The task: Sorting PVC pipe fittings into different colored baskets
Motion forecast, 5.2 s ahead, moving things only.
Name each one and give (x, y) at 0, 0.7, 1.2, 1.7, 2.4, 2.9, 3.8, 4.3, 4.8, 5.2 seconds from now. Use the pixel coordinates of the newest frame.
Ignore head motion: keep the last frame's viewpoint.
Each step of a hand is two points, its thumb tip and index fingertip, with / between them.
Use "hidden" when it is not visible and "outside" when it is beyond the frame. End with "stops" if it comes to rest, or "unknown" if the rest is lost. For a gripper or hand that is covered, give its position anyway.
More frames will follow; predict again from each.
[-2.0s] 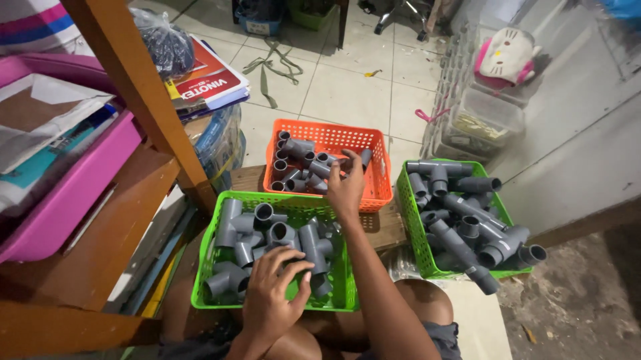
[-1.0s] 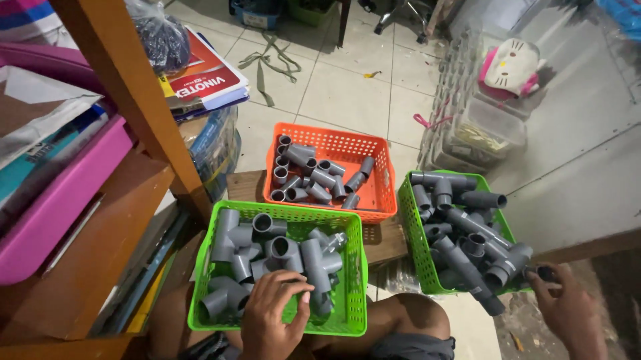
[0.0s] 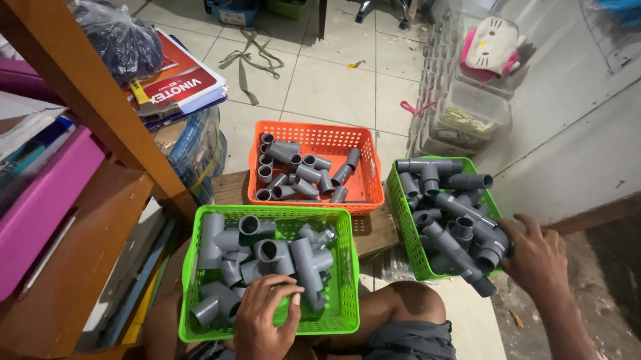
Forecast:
gray PVC tee fitting: (494, 246) (494, 242) (516, 240) (531, 236) (327, 177) (324, 173) (330, 171) (315, 178) (315, 170) (306, 174)
short gray PVC pipe: hidden hidden (528, 262) (559, 264) (361, 176) (358, 174) (361, 172) (341, 165) stops
left hand: (296, 295)/(300, 291) (290, 288)/(296, 284) (290, 287)/(296, 283) (286, 287)/(293, 282) (298, 188)/(296, 176) (294, 181)/(294, 180) (293, 185)/(288, 167) (297, 155)/(301, 159) (301, 175)/(288, 154) (294, 176)/(288, 170)
right hand: (496, 259)/(497, 219) (500, 238)/(497, 224) (518, 235)/(519, 222) (491, 218)/(504, 234) (322, 167)/(328, 164) (332, 169)/(336, 167) (332, 166)/(336, 167) (320, 171)/(321, 165) (334, 164)/(331, 163) (356, 161)/(338, 160)

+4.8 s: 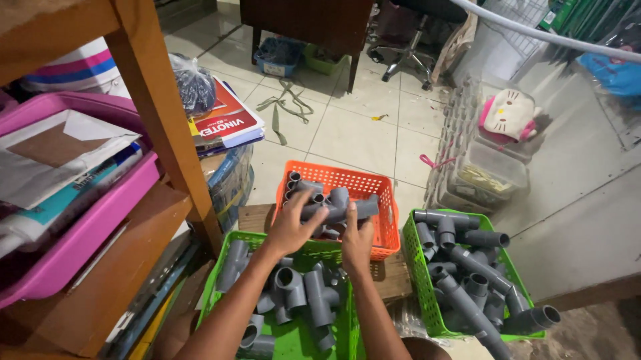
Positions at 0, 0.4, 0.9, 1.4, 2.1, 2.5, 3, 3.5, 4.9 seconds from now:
gray PVC tee fitting: (339, 209) (330, 212) (305, 265) (294, 334) (299, 342) stops
gray PVC tee fitting: (465, 309) (465, 309) (465, 309) (465, 309) (465, 309) (465, 309) (465, 309) (465, 309) (489, 305)
short gray PVC pipe: (368, 207) (366, 208) (347, 207) (336, 206) (332, 206) (333, 206) (336, 212) (339, 205) (339, 205)
short gray PVC pipe: (495, 346) (495, 346) (495, 346) (495, 346) (495, 346) (495, 346) (495, 346) (495, 346) (513, 342)
left hand: (326, 212)/(316, 192) (319, 212)/(314, 206) (301, 286)/(299, 257) (291, 338)/(301, 316) (304, 328)/(300, 314) (304, 330)/(300, 316) (302, 326)/(299, 312) (295, 318)/(295, 309) (289, 313)/(293, 308)
right hand: (356, 205)/(353, 204) (378, 204)/(361, 202) (338, 210)/(349, 196) (327, 215)/(339, 195) (324, 215)/(335, 195) (324, 215)/(335, 196) (325, 216)/(336, 196) (347, 231)/(355, 209) (495, 327)/(506, 313)

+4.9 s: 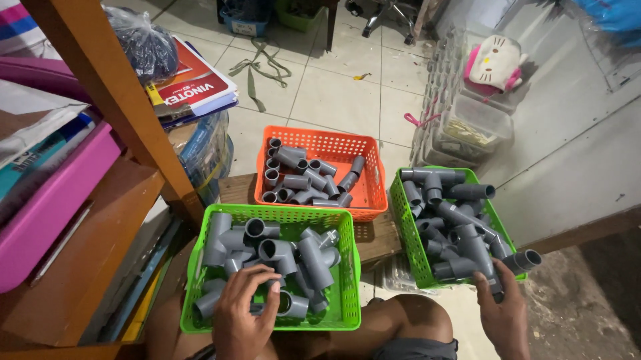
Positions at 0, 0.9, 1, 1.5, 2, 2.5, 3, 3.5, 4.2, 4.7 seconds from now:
gray PVC tee fitting: (473, 256) (358, 239) (331, 226) (320, 191) (285, 173) (302, 197) (307, 215) (295, 194) (307, 178) (312, 171)
short gray PVC pipe: (495, 288) (404, 251) (393, 246) (335, 223) (338, 212) (335, 188) hidden hidden hidden hidden
left hand: (275, 283)/(279, 278) (313, 283)/(305, 237) (326, 268)/(314, 223) (308, 202)/(304, 192) (274, 180)/(270, 182) (280, 184)/(282, 196) (291, 192)/(291, 209) (268, 180)/(281, 192) (290, 177)/(287, 175) (301, 175)/(293, 172)
right hand: (478, 276)/(489, 261) (371, 250)/(366, 237) (347, 241)/(345, 229) (324, 215)/(335, 197) (328, 213)/(350, 185) (327, 186)/(328, 175) (312, 175)/(307, 193) (320, 170)/(324, 174) (309, 184)/(312, 163) (320, 183)/(327, 163)

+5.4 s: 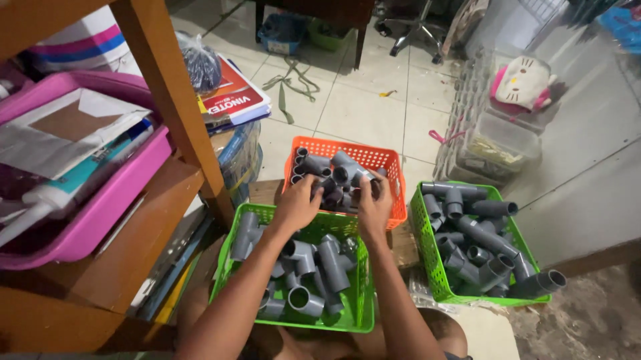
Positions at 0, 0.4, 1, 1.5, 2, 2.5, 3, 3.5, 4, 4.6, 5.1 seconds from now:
gray PVC tee fitting: (351, 171) (332, 256) (327, 287) stops
gray PVC tee fitting: (529, 283) (529, 283) (528, 280) (528, 277) (535, 277) (560, 274) (558, 261) (359, 198) (334, 184) (331, 208) (309, 259)
short gray PVC pipe: (551, 280) (551, 280) (551, 280) (545, 273) (556, 275) (603, 283) (594, 287) (391, 202) (373, 178) (362, 176) hidden
left hand: (321, 192)/(319, 181) (318, 193)/(318, 188) (318, 192)/(316, 193) (318, 193)/(316, 194) (319, 193)/(317, 194) (319, 193)/(317, 193) (319, 193)/(318, 194) (324, 177)/(329, 186) (331, 182)/(322, 180) (335, 188)/(336, 195) (317, 268)/(311, 251)
right hand: (364, 180)/(368, 172) (348, 270)/(355, 254) (471, 253)/(484, 241) (520, 275)/(546, 261) (533, 280)/(556, 265) (582, 275)/(613, 270) (594, 274)/(587, 278) (390, 202)/(392, 191) (375, 183)/(384, 170) (350, 175)/(345, 191) (451, 215)/(457, 204)

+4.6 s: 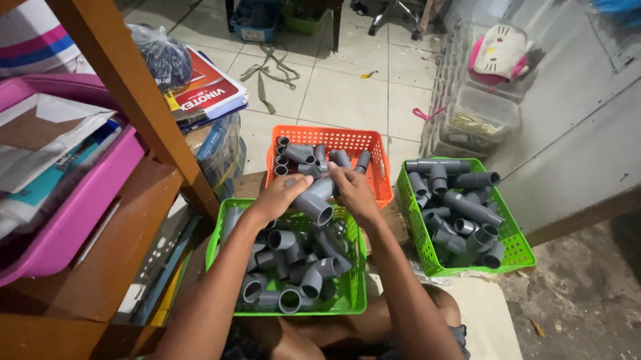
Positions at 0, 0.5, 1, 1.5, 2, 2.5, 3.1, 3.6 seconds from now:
gray PVC tee fitting: (312, 198) (293, 252) (301, 256) stops
gray PVC tee fitting: (465, 245) (465, 245) (465, 245) (465, 245) (465, 245) (465, 245) (454, 245) (502, 247)
left hand: (313, 178)/(316, 185) (301, 260)/(295, 243) (280, 278)/(283, 265) (268, 278)/(274, 274) (262, 275)/(269, 274) stops
right hand: (328, 163)/(325, 179) (429, 194)/(434, 183) (500, 241)/(501, 237) (478, 253)/(483, 249) (501, 235)/(498, 222) (445, 234)/(463, 212) (449, 257)/(468, 253) (518, 245)/(521, 252)

